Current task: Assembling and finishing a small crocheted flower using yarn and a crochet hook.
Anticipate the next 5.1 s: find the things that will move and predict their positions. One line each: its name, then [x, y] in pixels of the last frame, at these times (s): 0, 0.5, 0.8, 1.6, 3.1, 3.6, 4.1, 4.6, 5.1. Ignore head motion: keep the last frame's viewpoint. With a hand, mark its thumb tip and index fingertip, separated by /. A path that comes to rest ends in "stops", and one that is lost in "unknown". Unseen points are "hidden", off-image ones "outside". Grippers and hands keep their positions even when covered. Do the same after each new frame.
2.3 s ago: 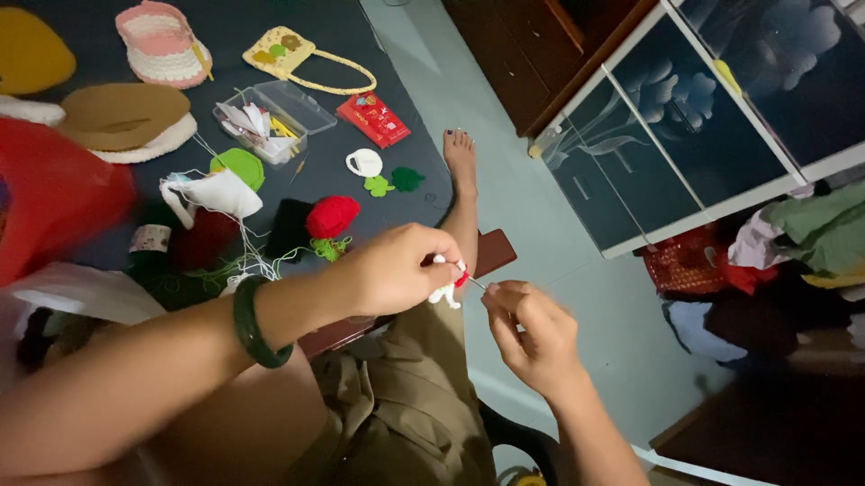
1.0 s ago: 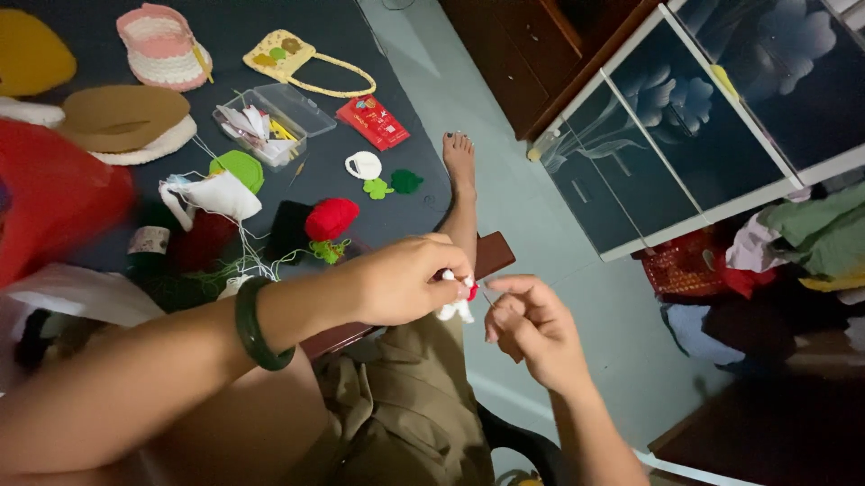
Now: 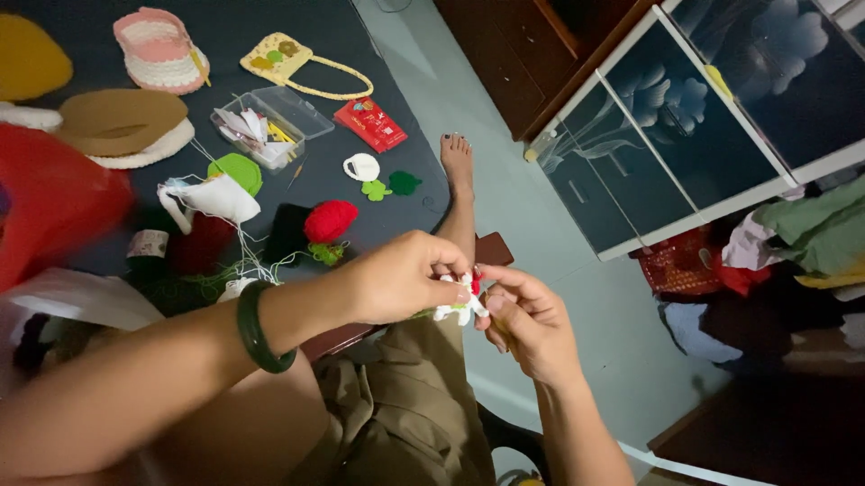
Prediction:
small crocheted flower: [464, 300] [467, 283] [466, 283] [455, 300] [459, 265] [482, 223] [493, 225] [482, 212] [458, 236]
yellow-handled crochet hook: [492, 316] [495, 313] [494, 311] [481, 300] [477, 284] [477, 254] [479, 254] [481, 253] [483, 270]
left hand: [461, 295]/[469, 290] [464, 286]/[472, 262] [462, 284]/[475, 256] [446, 283]/[437, 290] [446, 256]/[447, 262] [456, 232]/[455, 233] [473, 235]/[462, 230] [456, 223]/[458, 218] [444, 234]/[442, 231]
right hand: [492, 303]/[483, 268] [495, 294]/[491, 262] [491, 292]/[486, 262] [491, 304]/[469, 283] [484, 289]/[468, 260] [482, 265]/[478, 233] [474, 259]/[483, 232] [473, 254]/[474, 229] [480, 269]/[463, 239]

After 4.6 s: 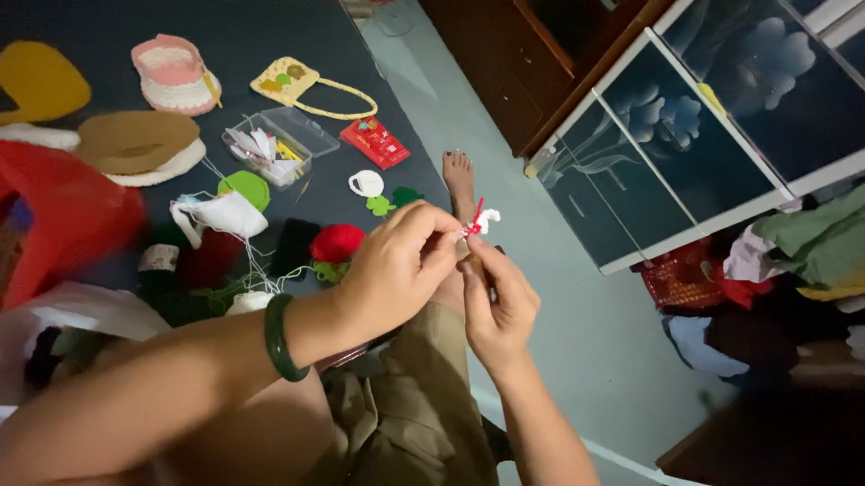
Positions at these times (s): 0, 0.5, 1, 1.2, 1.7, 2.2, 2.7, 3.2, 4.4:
small crocheted flower: [480, 224] [458, 247] [462, 277] [467, 290] [461, 353] [437, 290] [414, 258] [414, 227] [426, 227]
yellow-handled crochet hook: [480, 263] [482, 279] [484, 294] [491, 308] [470, 294] [451, 281] [434, 269] [427, 232] [444, 235]
left hand: [455, 235]/[457, 230] [445, 246]/[442, 242] [448, 263]/[443, 263] [451, 278]/[451, 278] [464, 332]/[490, 318] [434, 270]/[452, 253] [411, 239]/[425, 220] [411, 210]/[414, 185] [419, 208]/[434, 189]
right hand: [472, 264]/[473, 240] [479, 278]/[462, 250] [487, 287]/[472, 247] [488, 294]/[468, 258] [496, 343]/[463, 331] [459, 284]/[441, 258] [434, 255]/[435, 227] [429, 235]/[456, 209] [441, 237]/[467, 208]

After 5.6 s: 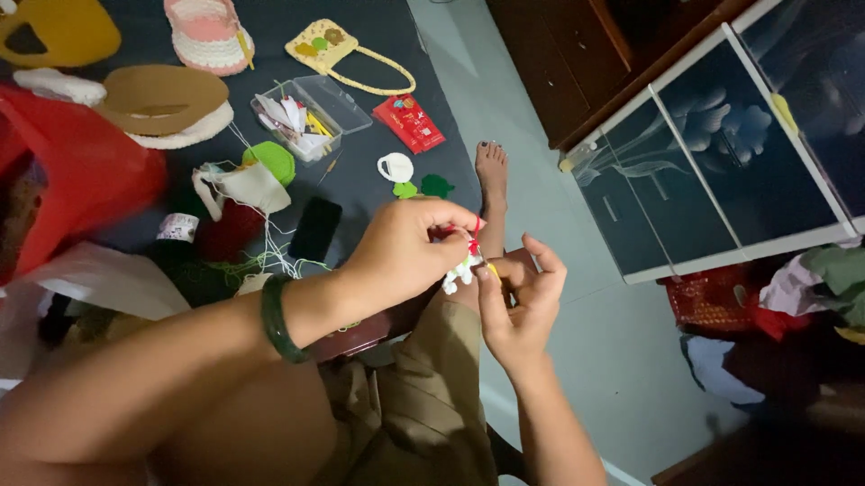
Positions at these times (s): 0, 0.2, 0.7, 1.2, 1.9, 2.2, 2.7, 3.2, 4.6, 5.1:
small crocheted flower: [462, 267] [454, 275] [459, 279] [456, 274] [459, 271] [454, 266] [454, 249] [591, 246] hidden hidden
yellow-handled crochet hook: [491, 269] [493, 279] [499, 289] [502, 293] [491, 275] [490, 272] [490, 273] hidden [709, 317] hidden
left hand: [456, 241]/[477, 230] [456, 251]/[475, 243] [470, 277]/[485, 249] [460, 273]/[481, 254] [459, 279]/[474, 248] [455, 280]/[474, 245] [452, 280]/[461, 230] [400, 226]/[405, 225] [446, 137]/[451, 135] [349, 233]/[358, 229]
right hand: [484, 271]/[528, 238] [487, 279]/[522, 240] [493, 290]/[523, 247] [501, 298]/[526, 252] [495, 283]/[483, 255] [498, 277]/[483, 252] [473, 263]/[464, 248] [586, 250]/[594, 243] [755, 250]/[734, 217] unknown

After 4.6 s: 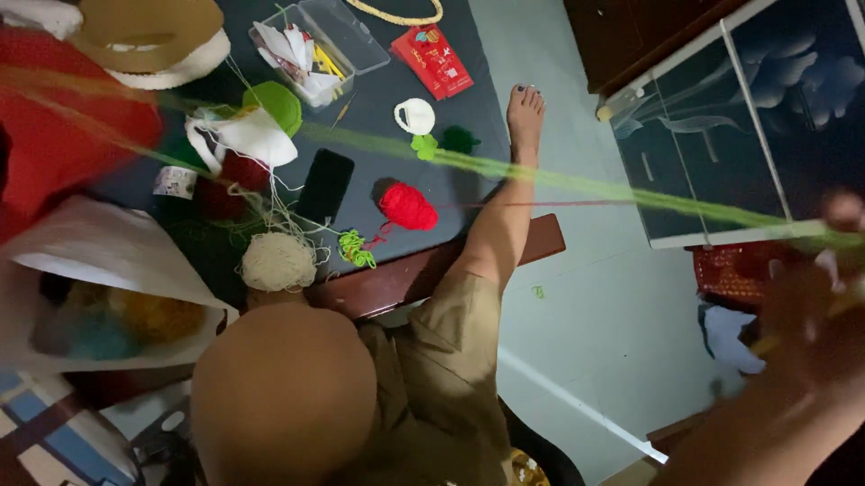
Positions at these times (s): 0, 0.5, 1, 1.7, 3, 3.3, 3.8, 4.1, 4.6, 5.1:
small crocheted flower: hidden hidden hidden hidden [614, 275] [521, 324] [507, 477] [484, 480] [503, 411] [472, 376]
yellow-handled crochet hook: [777, 340] hidden hidden hidden hidden [565, 337] [551, 369] [543, 389] [528, 423] [504, 395]
red yarn ball: [407, 207] [407, 207] [409, 153] [378, 102] [343, 127] [370, 180] stops
left hand: [473, 79]/[479, 76] [360, 188]/[370, 184] [409, 183]/[397, 142] [349, 102]/[379, 108] [357, 158]/[334, 129] [484, 197]/[471, 225] [491, 426]/[492, 419] [479, 448]/[525, 433] [509, 415]/[533, 389] [480, 381]/[509, 332]

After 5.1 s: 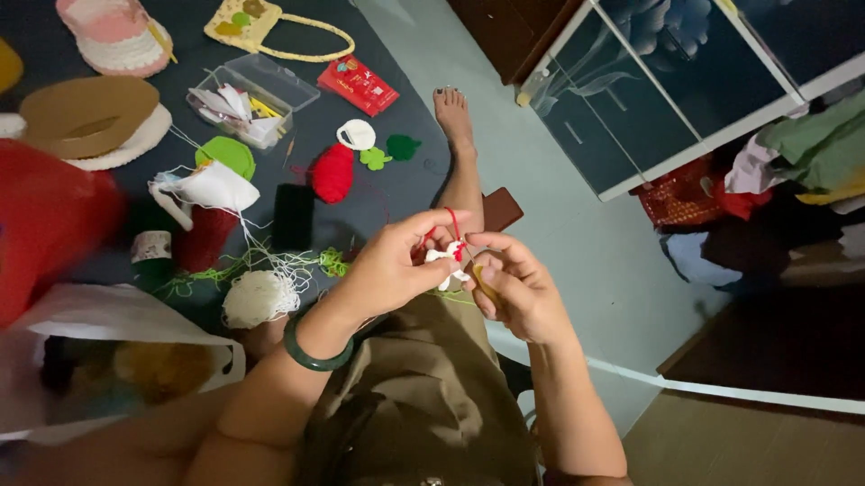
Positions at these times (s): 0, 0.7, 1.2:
left hand: [457, 265]/[466, 220] [445, 250]/[458, 220] [444, 262]/[458, 224]
right hand: [486, 271]/[474, 238] [475, 270]/[464, 241] [477, 278]/[465, 253]

